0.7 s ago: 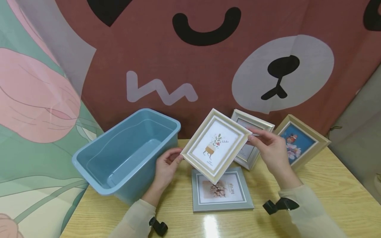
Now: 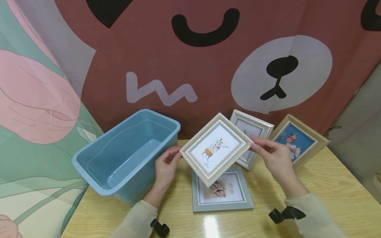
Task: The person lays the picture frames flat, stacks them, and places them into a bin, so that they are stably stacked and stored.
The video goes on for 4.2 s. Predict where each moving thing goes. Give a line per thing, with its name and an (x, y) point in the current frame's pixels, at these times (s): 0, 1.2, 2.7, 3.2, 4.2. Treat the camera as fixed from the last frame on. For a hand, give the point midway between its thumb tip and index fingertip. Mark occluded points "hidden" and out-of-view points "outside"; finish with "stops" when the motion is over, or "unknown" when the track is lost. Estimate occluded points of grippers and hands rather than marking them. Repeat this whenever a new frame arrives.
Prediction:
cream-gold picture frame with plant print: (215, 148) (217, 153) (218, 163) (219, 169) (219, 181)
left hand: (182, 151) (184, 150) (187, 152) (189, 156) (192, 165)
right hand: (252, 141) (255, 156) (255, 177) (255, 184) (254, 200)

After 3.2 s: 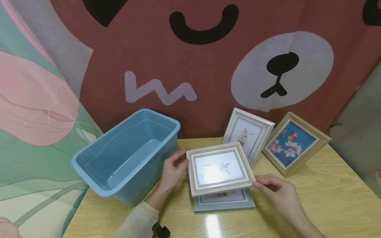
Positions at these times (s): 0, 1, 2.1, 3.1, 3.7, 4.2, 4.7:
cream-gold picture frame with plant print: (220, 169) (220, 180) (221, 184) stops
left hand: (189, 155) (192, 165) (193, 168) (193, 169) (192, 165) (193, 162) (194, 159)
right hand: (255, 184) (255, 199) (255, 203) (256, 199) (257, 184) (259, 175) (261, 167)

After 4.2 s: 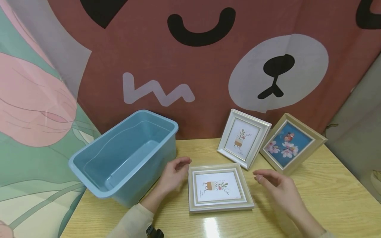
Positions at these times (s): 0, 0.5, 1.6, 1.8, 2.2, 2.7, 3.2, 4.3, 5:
left hand: (191, 163) (192, 159) (196, 152) (197, 152) (197, 151) (198, 151) (200, 149) (207, 147) (209, 145)
right hand: (257, 175) (259, 168) (264, 153) (266, 151) (269, 148) (270, 146) (273, 144) (276, 136) (273, 130)

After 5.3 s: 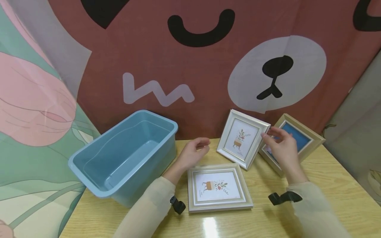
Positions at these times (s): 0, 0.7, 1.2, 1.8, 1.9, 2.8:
right hand: (268, 130) (267, 131) (272, 126) (272, 120) (272, 119) (268, 120)

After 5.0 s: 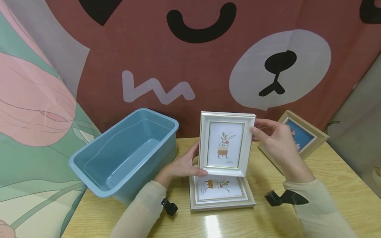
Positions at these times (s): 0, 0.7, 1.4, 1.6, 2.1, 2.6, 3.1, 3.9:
silver-white picture frame with plant print: (225, 145) (226, 144) (226, 144) (226, 143) (226, 143) (227, 145) (229, 148) (229, 152)
left hand: (209, 152) (207, 155) (203, 170) (203, 170) (202, 169) (201, 163) (196, 162) (193, 158)
right hand: (253, 123) (254, 123) (254, 123) (254, 123) (254, 123) (257, 123) (263, 128) (266, 145)

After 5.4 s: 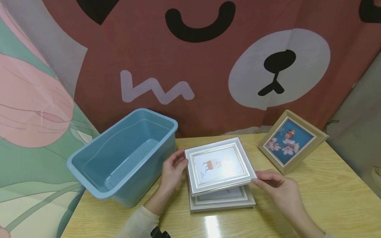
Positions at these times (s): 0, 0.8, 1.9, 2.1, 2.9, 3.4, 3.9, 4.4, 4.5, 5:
silver-white picture frame with plant print: (218, 165) (217, 177) (219, 181) stops
left hand: (187, 155) (190, 163) (191, 169) (191, 168) (188, 161) (192, 157) (200, 156) (204, 153) (205, 153) (207, 152)
right hand: (256, 180) (253, 197) (253, 202) (255, 197) (274, 177) (286, 167) (300, 159) (312, 154) (314, 153) (320, 149)

